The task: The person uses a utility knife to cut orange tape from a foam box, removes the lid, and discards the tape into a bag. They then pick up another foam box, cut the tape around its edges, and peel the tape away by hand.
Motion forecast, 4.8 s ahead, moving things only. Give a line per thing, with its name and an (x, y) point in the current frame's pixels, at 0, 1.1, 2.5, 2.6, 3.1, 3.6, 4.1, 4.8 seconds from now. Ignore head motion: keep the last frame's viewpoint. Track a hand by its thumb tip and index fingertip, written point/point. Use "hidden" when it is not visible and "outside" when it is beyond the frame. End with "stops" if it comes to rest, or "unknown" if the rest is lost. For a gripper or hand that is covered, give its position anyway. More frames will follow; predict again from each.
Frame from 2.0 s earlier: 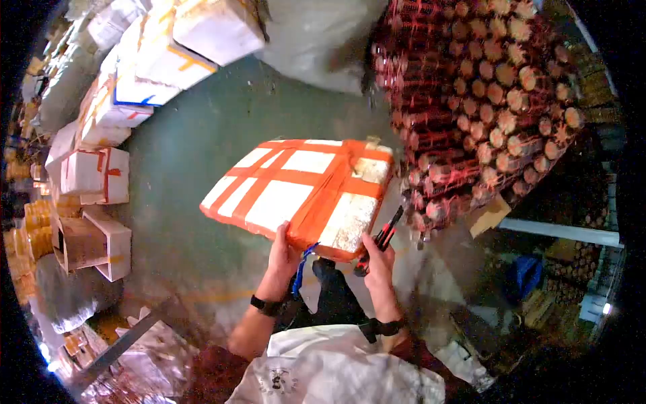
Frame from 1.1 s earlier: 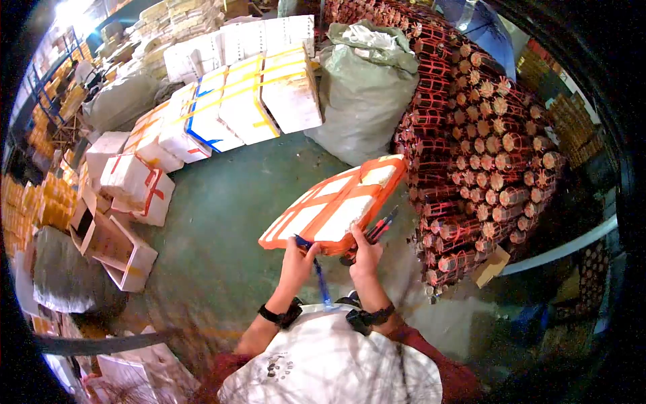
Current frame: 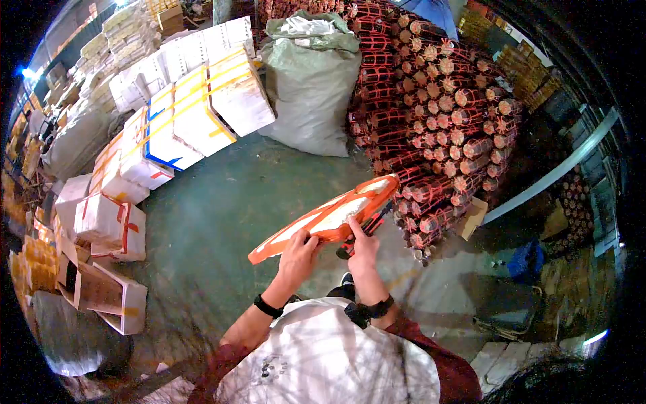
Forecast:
white foam box lid: (325, 219) (286, 170) (328, 248) (325, 245) (312, 226) (333, 231) (333, 225) (339, 215)
red and black utility knife: (367, 228) (320, 220) (323, 238) (327, 242) (318, 264) (313, 260) (316, 258) (342, 242)
orange packing tape: (325, 220) (253, 195) (325, 254) (322, 250) (323, 241) (332, 235) (333, 233) (333, 218)
left hand: (320, 249)/(314, 243) (240, 164)/(244, 173) (284, 265)/(288, 256) (286, 266)/(291, 255) (289, 265)/(296, 250) (286, 259)/(291, 247) (291, 258)/(295, 246) (293, 247)/(296, 239)
right hand: (352, 218)/(356, 221) (305, 231)/(312, 226) (317, 250)/(326, 241) (320, 253)/(329, 247) (317, 271)/(325, 269) (312, 268)/(318, 265) (312, 268)/(315, 263) (328, 247)/(334, 242)

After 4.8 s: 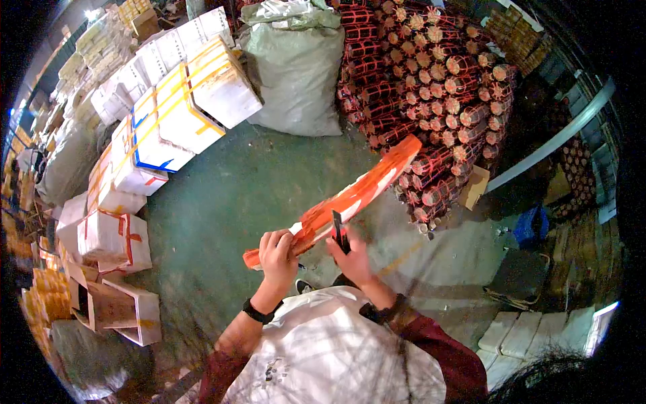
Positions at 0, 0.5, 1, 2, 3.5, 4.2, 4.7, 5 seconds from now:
white foam box lid: (335, 207) (336, 222) (336, 236) (336, 246) (342, 212) (341, 218) (294, 227) (276, 224)
red and black utility knife: (341, 234) (323, 218) (333, 218) (372, 230) (432, 232) (429, 235) (401, 240) (357, 218)
orange packing tape: (329, 211) (318, 232) (313, 261) (315, 265) (310, 225) (280, 238) (275, 231) (252, 225)
small device with blue lanyard: hidden (299, 272) (285, 302) (220, 259) (255, 315) (258, 267) (252, 246) (290, 237)
left hand: (290, 246)/(292, 238) (294, 257)/(297, 251) (285, 290)/(287, 285) (243, 242)/(220, 245) (237, 303)/(245, 298) (279, 210)/(288, 213) (282, 219)/(280, 224) (306, 235)/(308, 240)
right hand: (327, 242)/(334, 235) (323, 240)/(326, 210) (328, 248)/(335, 217) (352, 251)/(367, 226) (417, 227)/(430, 217) (408, 240)/(426, 223) (400, 227)/(407, 217) (336, 225)/(350, 189)

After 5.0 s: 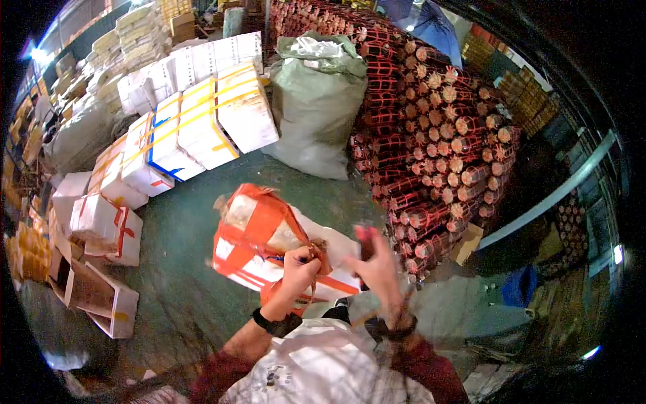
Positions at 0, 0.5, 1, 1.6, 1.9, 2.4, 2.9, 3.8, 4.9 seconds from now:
white foam box lid: (293, 247) (298, 250) (301, 257) (325, 255) (322, 258) (316, 274) (355, 283) (338, 268) (348, 260)
red and black utility knife: (364, 252) (350, 255) (335, 261) (364, 263) (368, 266) (339, 268) (337, 266) (388, 264) (422, 259)
orange packing tape: (271, 244) (259, 246) (271, 253) (285, 254) (298, 246) (299, 258) (309, 267) (309, 265) (302, 266)
small device with blue lanyard: (303, 261) (273, 258) (245, 255) (273, 259) (297, 277) (285, 279) (285, 284) (286, 291) hidden
left hand: (318, 261)/(319, 265) (260, 262)/(262, 265) (263, 252)/(251, 252) (282, 253)/(281, 253) (312, 270)/(312, 266) (299, 276)/(298, 275) (320, 270)/(300, 263) (293, 276)/(292, 281) (272, 261)/(274, 261)
right hand: (345, 256)/(362, 227) (334, 269)/(344, 257) (327, 282)/(337, 265) (349, 277)/(361, 263) (349, 275)/(354, 261) (321, 278)/(334, 278) (321, 283)/(334, 273) (370, 274)/(379, 270) (409, 252)/(414, 247)

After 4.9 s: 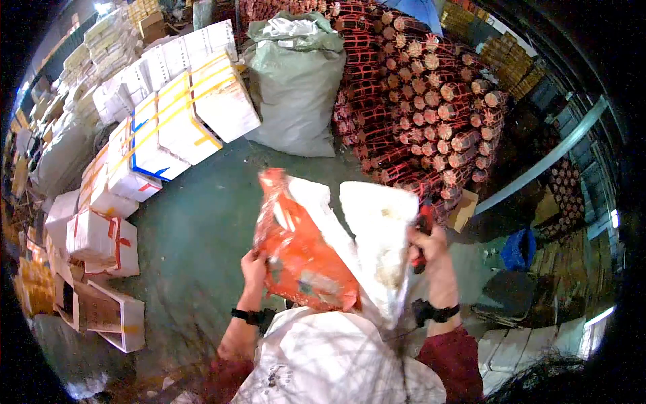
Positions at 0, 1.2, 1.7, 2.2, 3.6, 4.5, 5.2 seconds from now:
white foam box lid: (343, 242) (337, 235) (288, 259) (296, 264) (311, 235) (332, 252) (328, 247)
red and black utility knife: (421, 234) (427, 220) (389, 220) (312, 237) (354, 248) (344, 231) (347, 231)
orange packing tape: (298, 252) (298, 252) (269, 262) (279, 274) (286, 235) (303, 242) (301, 253)
left hand: (266, 252)/(268, 251) (261, 236)/(264, 238) (285, 267)/(283, 265) (313, 304)/(313, 300) (282, 223)/(285, 223) (307, 257)/(309, 257) (292, 228)/(295, 232)
right hand: (407, 229)/(411, 223) (413, 213)/(414, 211) (371, 227)/(375, 225) (303, 257)/(314, 245) (345, 265)/(347, 253) (333, 249)/(344, 244) (336, 254)/(347, 247)

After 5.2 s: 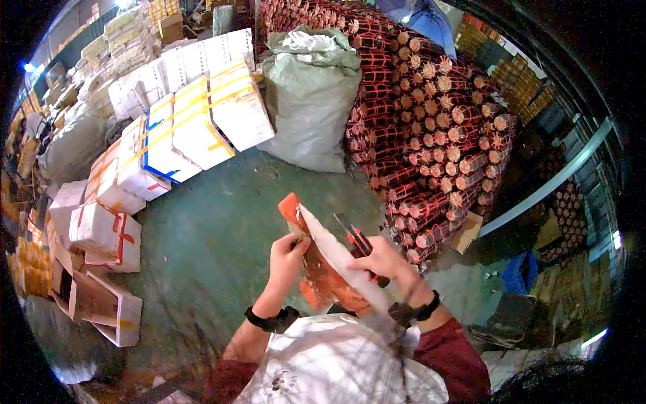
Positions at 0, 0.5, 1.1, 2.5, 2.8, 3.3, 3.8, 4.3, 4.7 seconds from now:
white foam box lid: (341, 259) (342, 249) (348, 237) (331, 275) (335, 279) (343, 278) (346, 279) (342, 278) (345, 271)
red and black utility knife: (360, 244) (357, 249) (342, 256) (332, 251) (338, 256) (353, 254) (346, 252) (342, 254) (348, 250)
orange packing tape: (314, 263) (315, 263) (302, 246) (308, 270) (313, 276) (331, 278) (320, 261) (317, 261) (320, 255)
small device with blue lanyard: hidden (321, 296) (296, 268) (299, 289) (297, 293) (316, 292) (315, 272) (311, 271) (308, 270)
left hand: (308, 239)/(309, 242) (312, 256)/(307, 252) (300, 237)/(294, 243) (300, 263)/(298, 268) (297, 271)/(294, 277) (301, 272)/(304, 273) (327, 268)/(323, 267) (320, 275)/(324, 272) (321, 266)/(319, 272)
right hand: (348, 266)/(359, 260) (354, 272)/(361, 261) (341, 271)/(349, 260) (322, 267)/(327, 260) (328, 273)/(332, 268) (340, 266)/(348, 261) (334, 265)/(343, 264) (331, 269)/(342, 268) (333, 264)/(348, 265)

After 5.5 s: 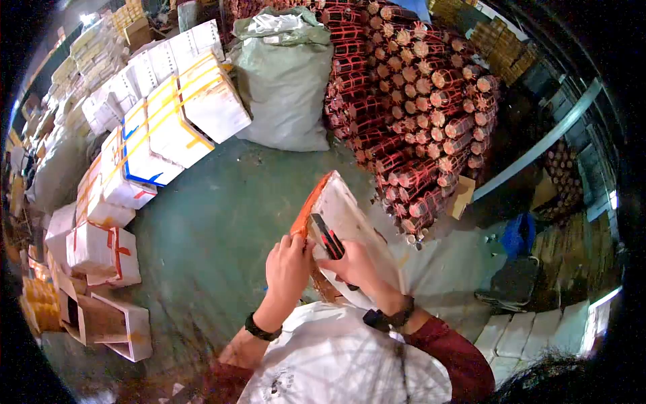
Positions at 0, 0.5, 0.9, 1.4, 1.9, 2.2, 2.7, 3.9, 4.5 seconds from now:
white foam box lid: (349, 237) (369, 238) (376, 234) (359, 255) (361, 257) (353, 222) (373, 202) (358, 221) (363, 227)
red and black utility knife: (331, 241) (321, 247) (322, 258) (330, 255) (322, 266) (326, 253) (322, 250) (329, 251) (331, 247)
orange packing tape: (302, 227) (303, 223) (306, 230) (300, 230) (295, 237) (288, 222) (289, 219) (289, 220) (306, 219)
small device with blue lanyard: hidden hidden (298, 291) (278, 287) (278, 285) (290, 281) (299, 286) (298, 292) (308, 296)
left hand: (309, 244)/(299, 243) (302, 249)/(296, 248) (304, 264)/(299, 267) (304, 243)/(289, 246) (290, 250)/(283, 258) (288, 250)/(283, 255) (288, 245)/(286, 255) (298, 252)/(300, 260) (313, 260)/(309, 267)
right hand: (318, 262)/(334, 260) (317, 266)/(333, 260) (324, 275)/(336, 267) (322, 279)/(335, 270) (319, 285)/(331, 278) (320, 275)/(334, 267) (328, 269)/(338, 258) (328, 272)/(345, 259) (322, 268)/(334, 269)

